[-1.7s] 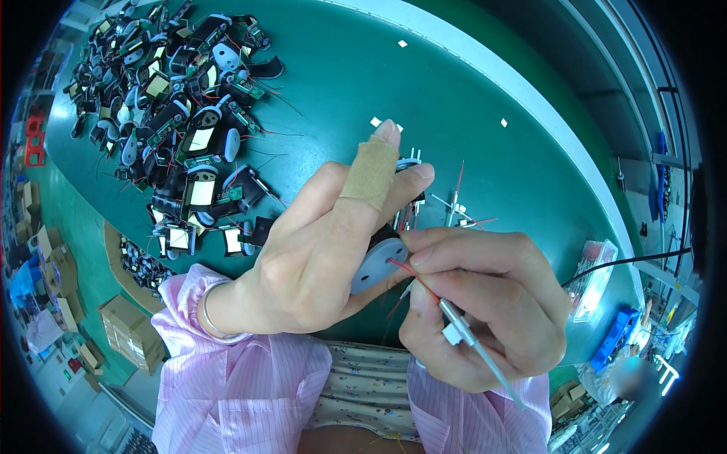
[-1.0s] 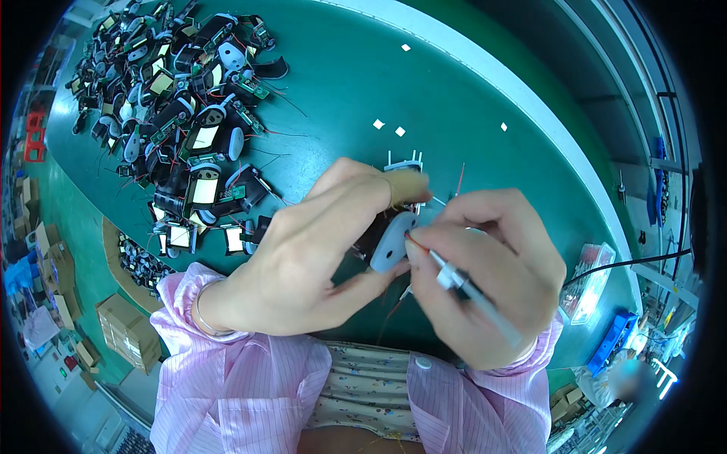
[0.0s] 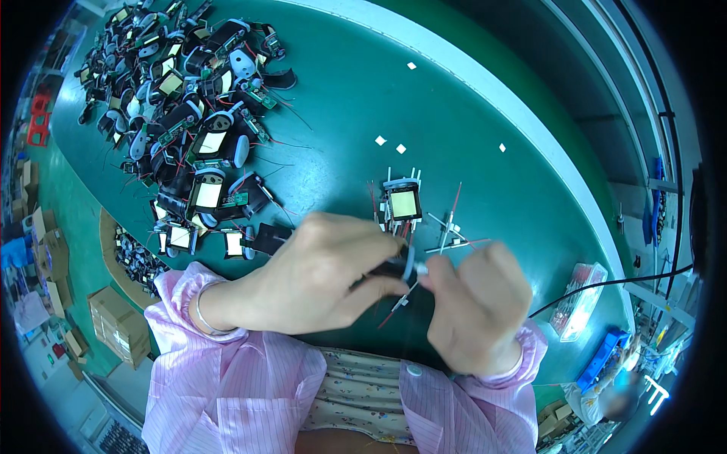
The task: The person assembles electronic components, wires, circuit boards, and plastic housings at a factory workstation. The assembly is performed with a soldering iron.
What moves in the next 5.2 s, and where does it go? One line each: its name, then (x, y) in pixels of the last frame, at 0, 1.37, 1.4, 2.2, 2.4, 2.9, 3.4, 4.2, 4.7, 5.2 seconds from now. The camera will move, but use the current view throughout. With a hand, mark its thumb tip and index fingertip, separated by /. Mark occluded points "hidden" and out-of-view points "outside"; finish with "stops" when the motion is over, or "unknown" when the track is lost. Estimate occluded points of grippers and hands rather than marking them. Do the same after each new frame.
black battery housing with gray cap: (393, 266) (595, 178) stops
black battery housing with gray cap: (402, 201) (304, 156) (317, 160) (382, 255) (388, 261) (373, 252) (370, 251) (413, 295) (422, 299) (431, 292)
metal tube with red wires: (421, 269) (590, 162) stops
metal tube with red wires: (401, 302) (396, 311) (395, 310) (453, 314) (449, 320) (482, 299) (480, 307) (534, 321) (511, 327) (483, 330)
left hand: (400, 288)/(403, 250) (280, 140)/(328, 80) (299, 148)/(345, 97) (414, 310)/(409, 296) (404, 317)/(413, 303) (399, 306)/(402, 296) (398, 300)/(401, 298) (417, 288)/(432, 180) (416, 297)/(420, 185) (425, 301)/(448, 219)
right hand: (434, 287)/(427, 265) (421, 292)/(412, 281) (418, 308)/(408, 298) (438, 310)/(447, 299) (434, 310)/(443, 307) (417, 303)/(427, 291) (420, 301)/(432, 283) (458, 286)/(461, 270) (445, 291)/(451, 280) (430, 291)/(446, 278)

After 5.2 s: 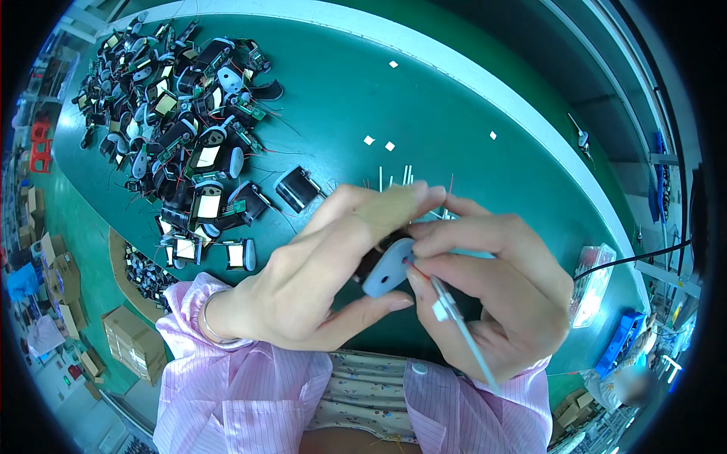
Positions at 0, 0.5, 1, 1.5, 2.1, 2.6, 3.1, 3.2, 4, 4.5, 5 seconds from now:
black battery housing with gray cap: (384, 264) (380, 266) (425, 294) (496, 100) (607, 164) stops
black battery housing with gray cap: (298, 188) (298, 188) (298, 188) (318, 196) (358, 212) (361, 253) (338, 256) (338, 259) (374, 223) (388, 246) (386, 250)
metal tube with red wires: (449, 304) (388, 266) (400, 289) (503, 119) (525, 73) stops
metal tube with red wires: hidden (443, 215) (443, 215) (443, 215) (458, 204) (429, 262) (454, 250) (456, 244) (512, 227) (503, 267) (499, 270)
left hand: (414, 289)/(425, 204) (398, 306)/(408, 227) (409, 311)/(419, 272) (313, 205)/(291, 158) (339, 265)/(363, 148) (401, 282)/(394, 275) (379, 274)/(387, 275) (382, 267)/(386, 266) (389, 242)/(409, 169) (392, 250)/(411, 176) (380, 248)/(401, 181)
right hand: (415, 277)/(427, 262) (428, 265)/(433, 243) (439, 286)/(446, 268) (517, 138)/(517, 139) (452, 219)/(462, 205) (441, 269)/(435, 253) (428, 272)/(454, 214) (427, 282)/(454, 182) (453, 242)/(467, 226) (438, 270)/(453, 248) (446, 262)/(458, 253)

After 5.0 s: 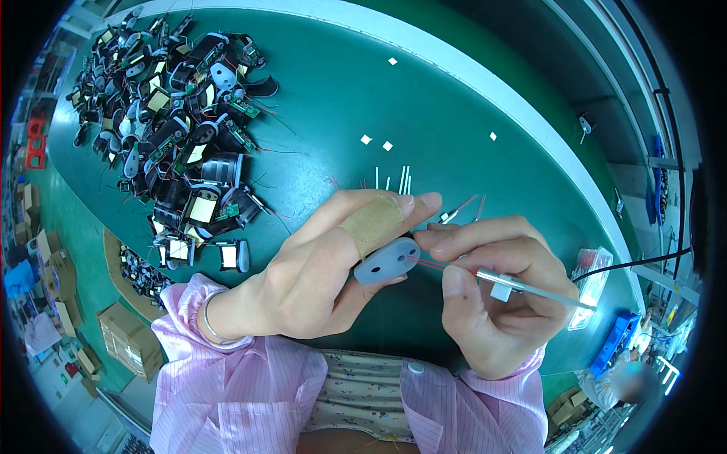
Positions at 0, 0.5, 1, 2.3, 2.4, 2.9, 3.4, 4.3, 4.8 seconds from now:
black battery housing with gray cap: (386, 259) (383, 258) (382, 252) (454, 162) (479, 86) (519, 57) stops
black battery housing with gray cap: (233, 255) (233, 255) (233, 255) (233, 254) (233, 254) (300, 280) (383, 243) (393, 262) (401, 275)
metal tube with red wires: (502, 281) (476, 295) (443, 278) (485, 168) (502, 104) (507, 65) stops
metal tube with red wires: (470, 232) (470, 232) (470, 232) (470, 232) (470, 232) (467, 247) (460, 256) (480, 277) (517, 283)
left hand: (379, 254)/(405, 189) (365, 250)/(402, 190) (394, 282)/(407, 209) (286, 276)/(289, 227) (230, 276)/(231, 240) (281, 280)/(309, 265) (428, 270)/(428, 251) (403, 287)/(404, 277) (411, 287)/(423, 193)
right hand: (448, 273)/(461, 264) (427, 272)/(438, 265) (411, 260)/(424, 241) (486, 166)/(486, 173) (529, 117)/(529, 116) (484, 249)/(478, 234) (475, 243)/(471, 228) (423, 294)/(431, 275) (446, 280)/(460, 262)

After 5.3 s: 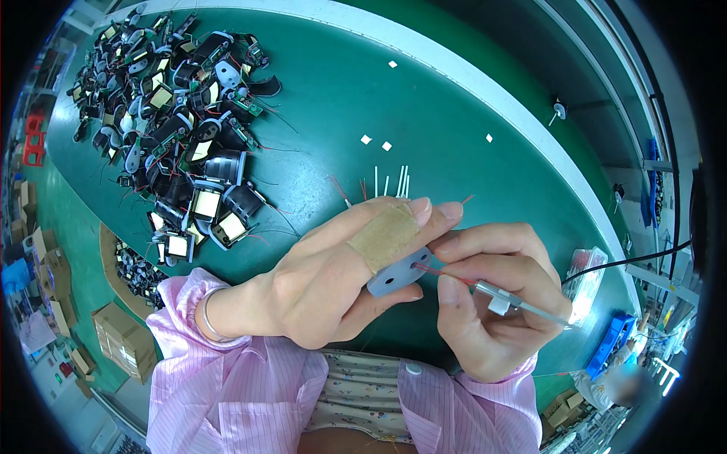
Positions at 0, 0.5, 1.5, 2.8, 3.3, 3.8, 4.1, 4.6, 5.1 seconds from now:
black battery housing with gray cap: (399, 271) (400, 271) (393, 260) (398, 254) (411, 273) (476, 75) (521, 87) stops
black battery housing with gray cap: (243, 200) (243, 200) (243, 200) (243, 200) (243, 200) (255, 200) (261, 201) (369, 197) (366, 215)
metal tube with red wires: (500, 296) (488, 310) (459, 277) (439, 255) (443, 276) (489, 110) (494, 104) (502, 94) (502, 94)
metal tube with red wires: (442, 218) (442, 218) (442, 218) (442, 218) (442, 218) (442, 218) (433, 224) (482, 227) (437, 251)
left hand: (407, 290)/(421, 211) (413, 301)/(426, 193) (418, 291)/(428, 208) (400, 284)/(412, 234) (413, 307)/(427, 271) (250, 189)/(224, 208) (274, 205)/(254, 204) (377, 192)/(407, 161) (409, 258)/(408, 242)
right hand: (432, 279)/(449, 263) (444, 286)/(449, 271) (427, 278)/(438, 253) (448, 265)/(450, 248) (439, 281)/(453, 268) (536, 110)/(545, 89) (450, 237)/(449, 228) (490, 219)/(495, 206) (434, 254)/(451, 248)

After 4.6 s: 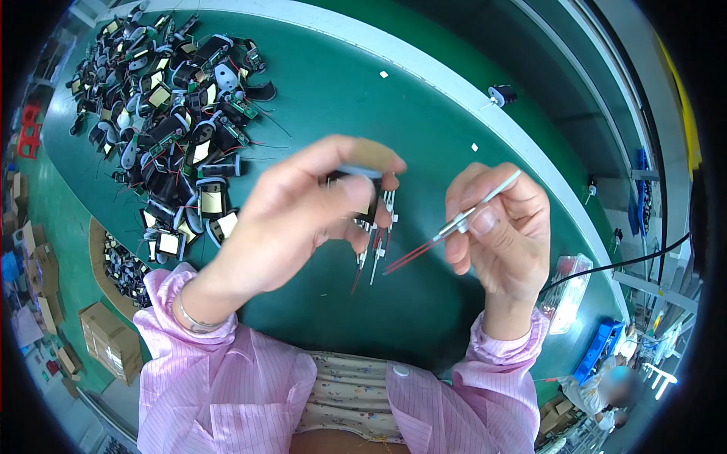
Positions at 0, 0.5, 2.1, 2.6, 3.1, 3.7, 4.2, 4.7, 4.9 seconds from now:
black battery housing with gray cap: (356, 193) (351, 210) (370, 247) (369, 248) (369, 251) (370, 248) (371, 248) (365, 234) (369, 252)
metal tube with red wires: (460, 220) (414, 241) (464, 272) (455, 275) (457, 282) (447, 290) (445, 288) (421, 245) (389, 237)
left hand: (362, 187)/(392, 162) (392, 252)/(391, 237) (368, 251)/(385, 148) (361, 251)/(388, 149) (361, 253)/(394, 155) (369, 245)/(383, 162) (370, 248)/(392, 166) (381, 273)/(391, 203) (385, 294)/(387, 227)
right hand: (469, 215)/(473, 202) (416, 248)/(431, 242) (410, 272)/(426, 263) (407, 270)/(424, 255) (408, 277)/(425, 260) (405, 272)/(421, 257) (406, 273)/(418, 259) (402, 281)/(417, 236) (404, 261)/(402, 236)

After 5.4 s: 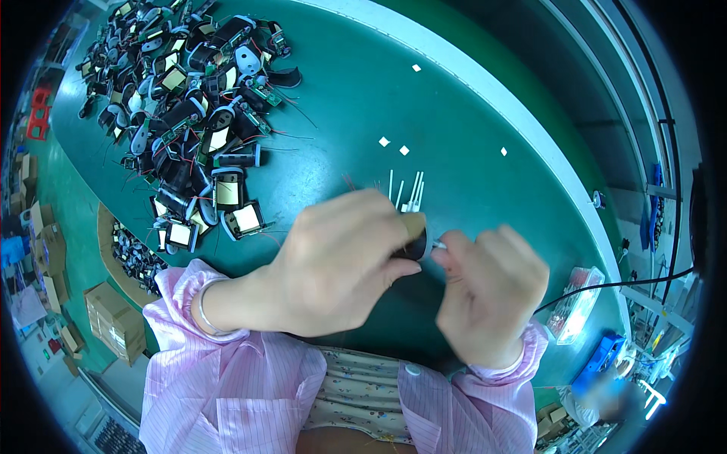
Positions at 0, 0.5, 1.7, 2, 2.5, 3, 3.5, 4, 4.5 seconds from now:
black battery housing with gray cap: (411, 243) (487, 110) (523, 29) stops
black battery housing with gray cap: (239, 157) (239, 157) (308, 144) (304, 122) (376, 207) (349, 197) (351, 194) (389, 253) (388, 255)
metal tube with red wires: (438, 245) (521, 132) (504, 26) stops
metal tube with red wires: hidden hidden hidden (373, 208) (430, 248) (445, 264) (505, 247) (504, 288) (489, 291)
left hand: (413, 279)/(422, 226) (392, 223)/(411, 152) (286, 153)/(278, 97) (296, 154)/(346, 164) (382, 248)/(385, 233) (374, 272)/(377, 261) (396, 274)/(418, 210) (379, 245)/(415, 189) (377, 240)/(416, 162)
right hand: (440, 267)/(446, 252) (533, 140)/(540, 129) (404, 268)/(399, 251) (392, 224)/(390, 219) (434, 244)/(440, 243) (442, 277)/(448, 262) (437, 260)/(445, 242) (446, 276)/(462, 264) (438, 273)/(449, 259)

